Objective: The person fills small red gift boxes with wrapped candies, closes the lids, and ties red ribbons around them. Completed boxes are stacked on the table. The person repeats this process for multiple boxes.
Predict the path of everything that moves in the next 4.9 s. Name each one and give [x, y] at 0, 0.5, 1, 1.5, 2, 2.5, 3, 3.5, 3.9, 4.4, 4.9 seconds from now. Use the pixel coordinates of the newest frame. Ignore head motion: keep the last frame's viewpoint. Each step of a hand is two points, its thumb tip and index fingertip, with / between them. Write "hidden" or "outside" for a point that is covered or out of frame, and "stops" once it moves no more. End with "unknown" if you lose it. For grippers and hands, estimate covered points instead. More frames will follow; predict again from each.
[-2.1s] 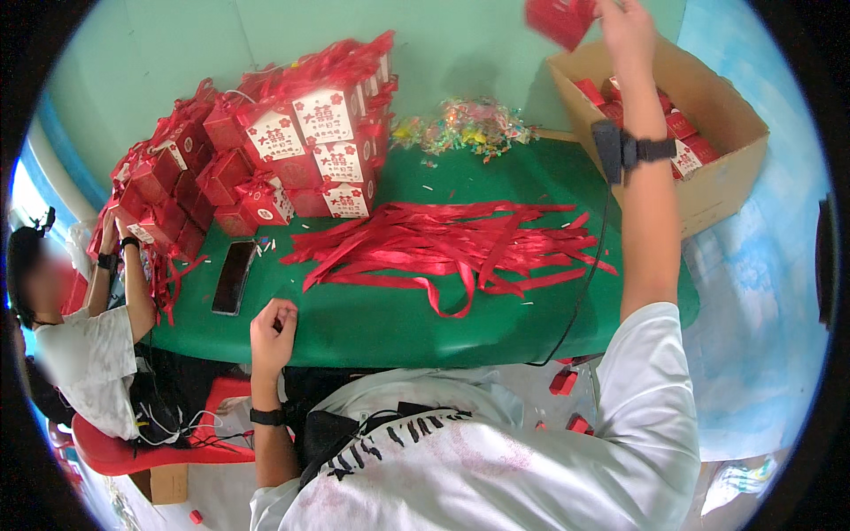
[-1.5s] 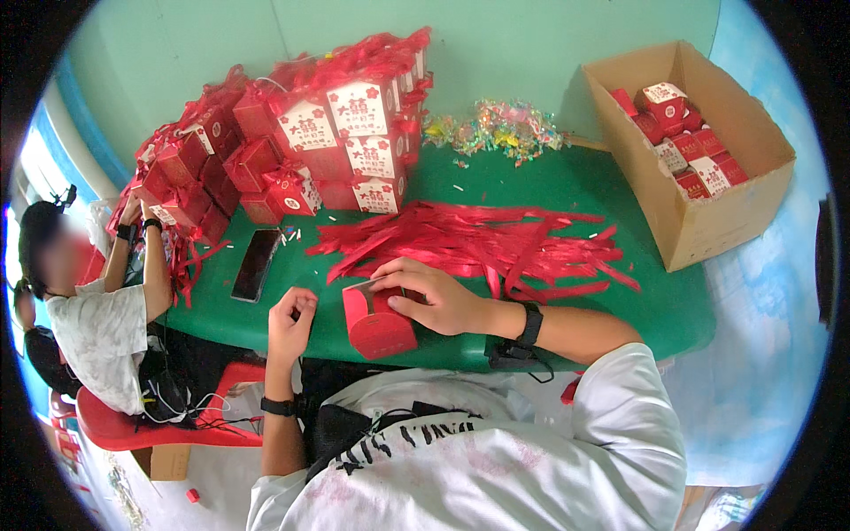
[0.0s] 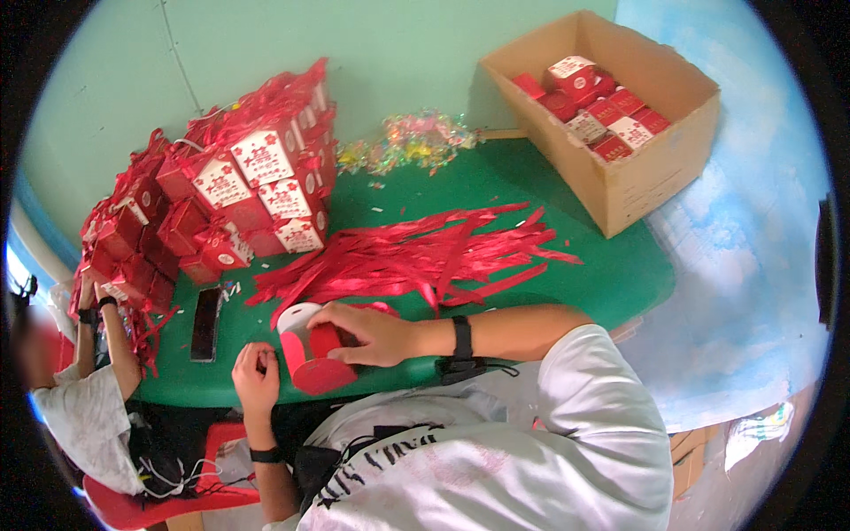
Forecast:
red gift box with white interior: [316, 350] [313, 347] [313, 343] [308, 355] [307, 354] [305, 350] [308, 360] [287, 346] stops
left hand: [268, 354]/[267, 352] [274, 356]/[272, 332] [298, 364]/[304, 341] [290, 351]/[288, 344] [257, 353]/[257, 345] [300, 375]/[271, 313] [318, 404]/[289, 324] [293, 377]/[258, 321] stops
right hand: [332, 359]/[308, 325] [335, 360]/[314, 322] [338, 362]/[315, 322] [345, 347]/[330, 327] [341, 342]/[327, 327] [337, 343]/[322, 332] [339, 344]/[321, 331] [379, 375]/[380, 360] [417, 277]/[426, 271] [428, 169]/[430, 163] [439, 173]/[438, 162]

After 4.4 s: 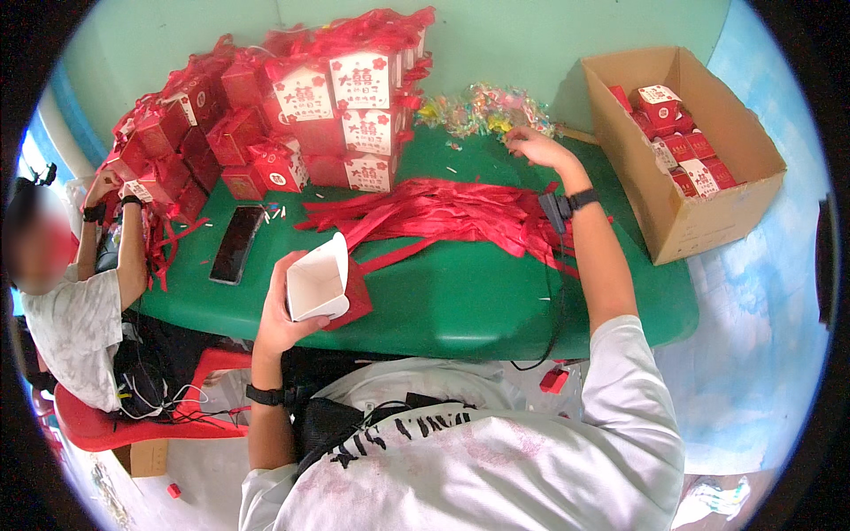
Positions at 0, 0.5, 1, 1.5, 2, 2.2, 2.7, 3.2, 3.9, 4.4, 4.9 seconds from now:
red gift box with white interior: [327, 284] [327, 288] [395, 272] [391, 264] stops
yellow wrapped candy: hidden [513, 147] [489, 104] [401, 189] [397, 202] [385, 281] [394, 276] stops
left hand: [328, 320]/[301, 253] [329, 324]/[302, 256] [389, 307]/[384, 237] [391, 304]/[375, 229] stops
right hand: [503, 145]/[504, 140] [507, 152]/[508, 141] [493, 115]/[491, 102] [414, 205]/[395, 180] [415, 214]/[383, 197] [413, 222]/[382, 206] [486, 143]/[496, 121] [490, 148]/[502, 122] [477, 154]/[479, 135] [449, 161]/[444, 143] [457, 156]/[457, 140]

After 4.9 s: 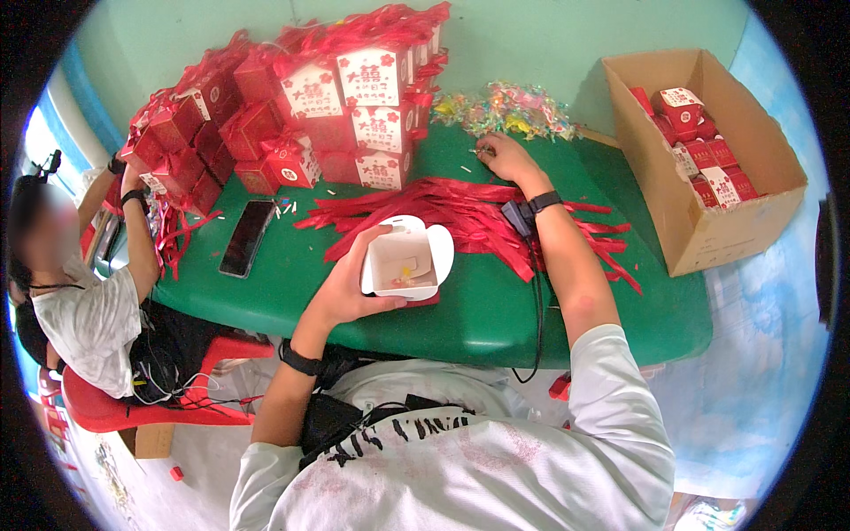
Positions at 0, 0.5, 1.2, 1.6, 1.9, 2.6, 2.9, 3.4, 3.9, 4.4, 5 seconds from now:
red gift box with white interior: [405, 263] [405, 262] [403, 262] [403, 261] [404, 260] [403, 260] [404, 259] [391, 258] [392, 261] [397, 262] [391, 273]
teal wrapped candy: hidden hidden [484, 150] [492, 103] [407, 175] [402, 276] [401, 275] [394, 270] [391, 272] [393, 272] hidden
left hand: [404, 302]/[391, 228] [404, 302]/[390, 227] [403, 302]/[389, 227] [402, 303]/[388, 228] [405, 302]/[390, 227] [404, 302]/[389, 227] [404, 303]/[389, 227] [394, 308]/[363, 220] [362, 293]/[360, 216] [372, 301]/[335, 240] [366, 272]/[366, 255]
right hand: [478, 155]/[478, 139] [471, 154]/[482, 130] [485, 154]/[485, 147] [488, 115]/[487, 111] [417, 190]/[390, 161] [445, 180]/[426, 159] [450, 233]/[421, 199] [426, 240]/[398, 209] [412, 248]/[394, 205] [419, 256]/[396, 207] [417, 253]/[402, 242]

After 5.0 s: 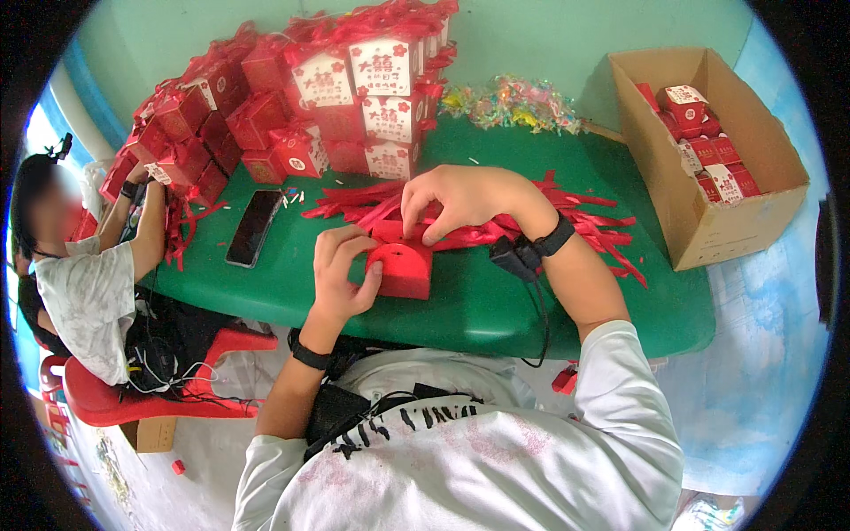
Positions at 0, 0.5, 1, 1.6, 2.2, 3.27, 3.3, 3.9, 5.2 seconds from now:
red satin ribbon: hidden [475, 254] [455, 244] [494, 118] [536, 184] [417, 222] [419, 225] [431, 206] [398, 199]
left hand: [374, 260]/[375, 243] [377, 257]/[384, 241] [382, 265]/[382, 242] [413, 298]/[389, 237] [409, 294]/[390, 240] [388, 280]/[377, 242] [388, 279]/[376, 242] [388, 271]/[374, 237] [398, 281]/[378, 239]
right hand: [427, 242]/[411, 231] [464, 235]/[465, 222] [451, 243]/[450, 232] [502, 82]/[486, 90] [522, 136]/[519, 165] [420, 224]/[413, 212] [419, 230]/[412, 218] [411, 186]/[410, 194] [404, 205]/[403, 196]

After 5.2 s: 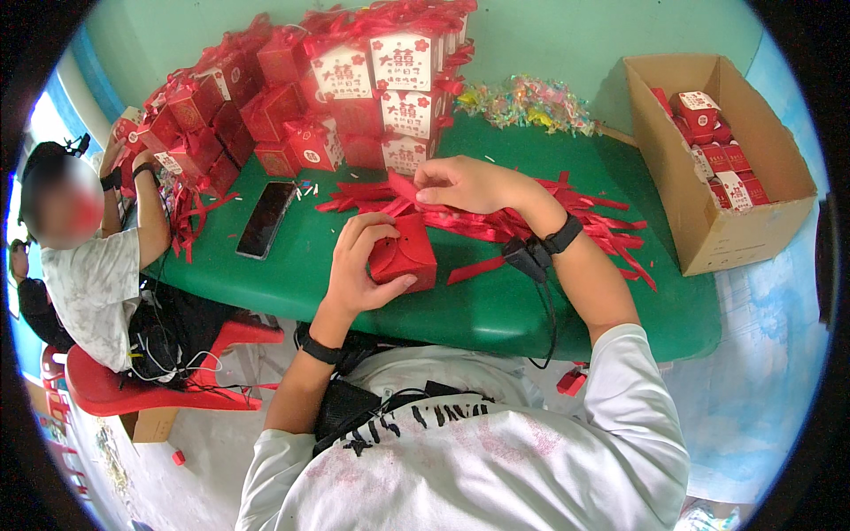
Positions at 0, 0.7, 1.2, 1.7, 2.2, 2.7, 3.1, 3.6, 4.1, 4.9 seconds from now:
red satin ribbon: [414, 195] [410, 200] [397, 211] [394, 208] [400, 207] [408, 213] [402, 209] [369, 207] [378, 218] [377, 229]
left hand: [412, 277]/[394, 235] [382, 258]/[372, 236] [384, 260]/[376, 231] [387, 235]/[389, 224] [400, 234]/[399, 225] [401, 230]/[401, 223] [401, 226]/[398, 220] [351, 210]/[351, 207] [377, 227]/[376, 223] [385, 253]/[374, 221]
right hand: [420, 201]/[419, 192] [423, 209]/[432, 209] [403, 219]/[412, 214] [400, 214]/[412, 213] [403, 211]/[412, 212] [415, 225]/[421, 219] [411, 222]/[411, 209] [412, 249]/[403, 215] [386, 225]/[390, 220] [387, 239]/[387, 231]

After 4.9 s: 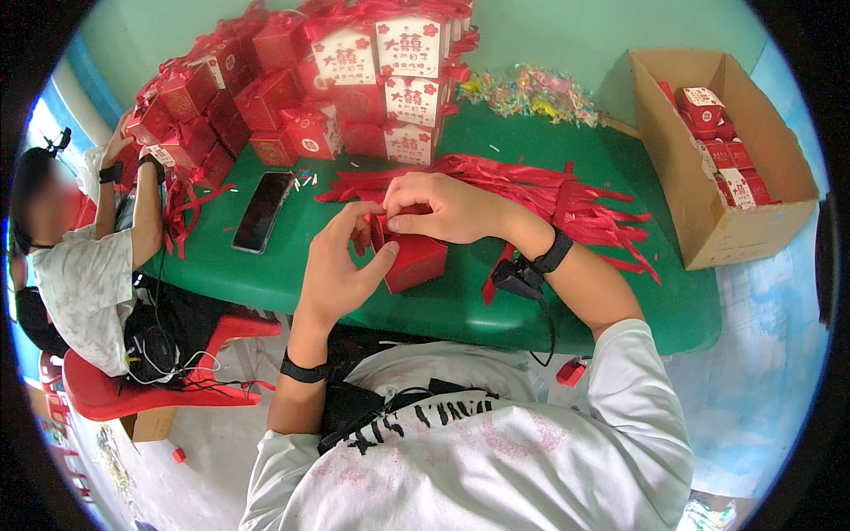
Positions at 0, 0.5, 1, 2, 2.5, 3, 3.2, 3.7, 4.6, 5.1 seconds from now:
red satin ribbon: [382, 222] [379, 221] [376, 223] [379, 211] [399, 198] [402, 197] [399, 198] [379, 218] [405, 231] [452, 256]
left hand: [391, 246]/[379, 213] [384, 246]/[375, 209] [380, 245]/[372, 209] [367, 224]/[368, 200] [358, 251]/[362, 230] [337, 218]/[339, 206] [369, 229]/[366, 219] [358, 265]/[357, 258] [390, 246]/[389, 232] [386, 237]/[376, 233]
right hand: [394, 232]/[393, 223] [386, 232]/[384, 223] [384, 232]/[382, 225] [393, 222]/[392, 215] [423, 174]/[419, 175] [447, 166]/[442, 161] [433, 208]/[424, 179] [436, 237]/[415, 211] [426, 234]/[428, 215] [443, 245]/[437, 236]

